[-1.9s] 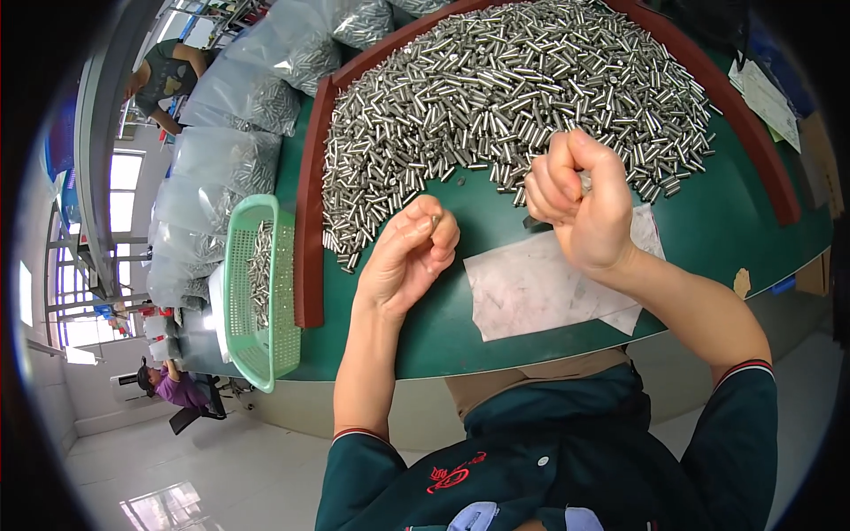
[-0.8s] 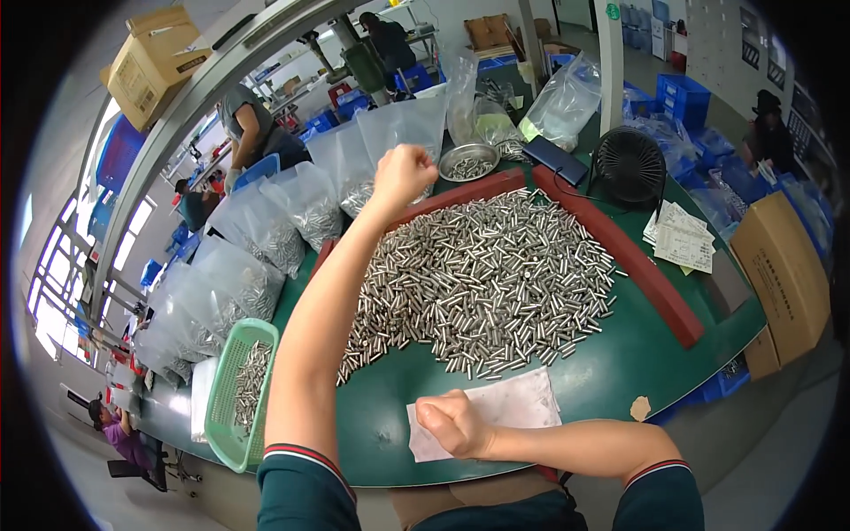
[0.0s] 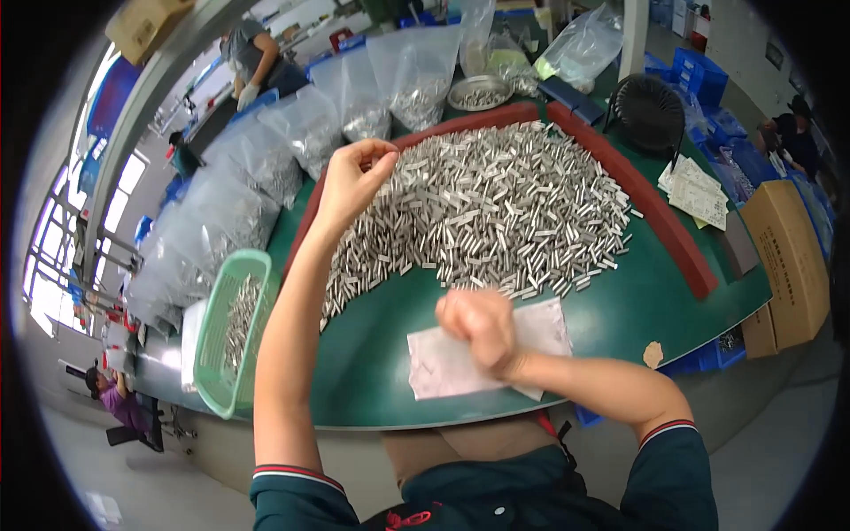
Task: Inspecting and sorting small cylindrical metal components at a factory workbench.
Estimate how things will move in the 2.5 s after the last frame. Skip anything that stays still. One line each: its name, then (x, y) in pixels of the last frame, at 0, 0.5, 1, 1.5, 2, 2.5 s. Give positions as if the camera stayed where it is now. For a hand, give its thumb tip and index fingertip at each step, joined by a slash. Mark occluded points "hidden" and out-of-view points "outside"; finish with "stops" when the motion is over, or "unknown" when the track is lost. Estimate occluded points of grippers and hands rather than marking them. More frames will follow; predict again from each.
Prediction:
small grey hand tool: hidden (494, 266) (482, 292) (471, 316) (479, 300) (480, 296)
left hand: (387, 157)/(385, 157) (432, 288)/(432, 278) (433, 300)/(430, 293) (409, 287)/(419, 285) (403, 282)/(419, 280) (410, 273)/(411, 270)
right hand: (461, 308)/(465, 330) (483, 231)/(487, 270) (437, 331)/(450, 352) (456, 287)/(467, 323) (469, 268)/(476, 307) (469, 264)/(476, 303)

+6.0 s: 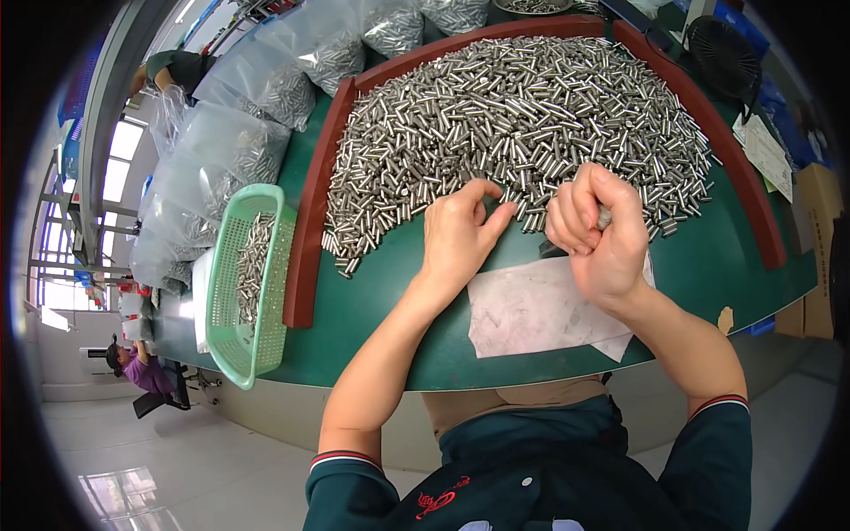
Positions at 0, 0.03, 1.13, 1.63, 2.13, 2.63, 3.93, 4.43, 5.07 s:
left hand: (502, 206)/(489, 201) (501, 206)/(489, 201) (470, 200)/(487, 207) (476, 198)/(465, 197) (467, 208)/(476, 203) (462, 199)/(477, 207) (480, 210)/(457, 207) (459, 206)/(457, 206) (454, 207)/(465, 203)

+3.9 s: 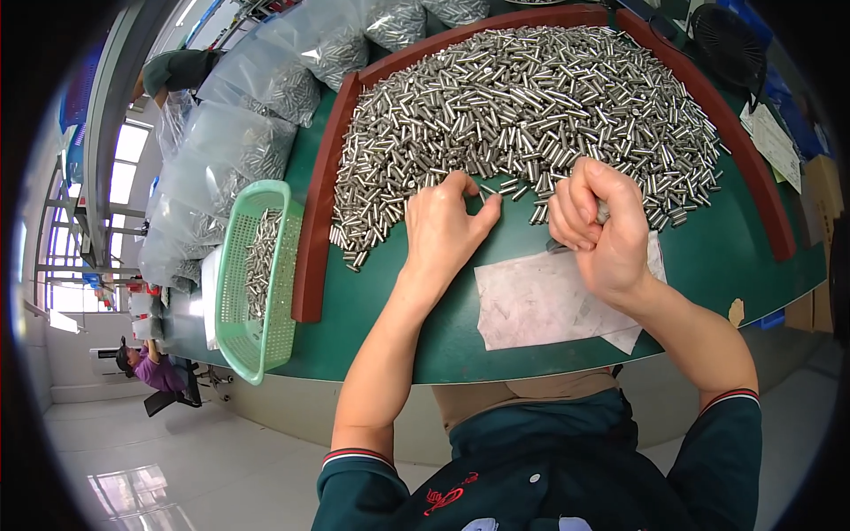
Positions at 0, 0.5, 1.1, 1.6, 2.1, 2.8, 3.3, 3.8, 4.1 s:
left hand: (488, 200)/(464, 198) (466, 197)/(464, 197) (461, 197)/(472, 194) (461, 176)/(460, 187) (449, 174)/(452, 183) (463, 191)/(469, 186) (425, 167)/(455, 189) (508, 204)/(501, 193) (465, 190)/(466, 194)

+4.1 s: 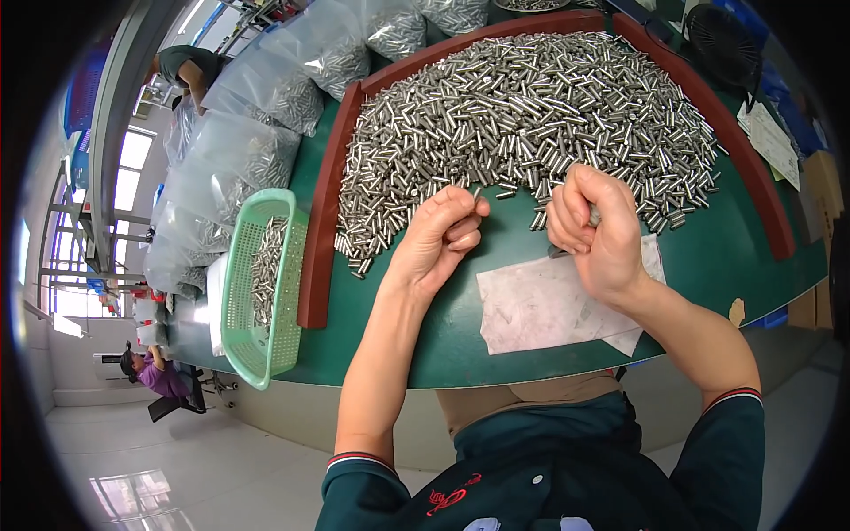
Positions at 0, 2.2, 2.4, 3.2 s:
left hand: (467, 198)/(468, 201) (496, 200)/(489, 201) (458, 190)/(462, 192) (454, 187)/(472, 197)

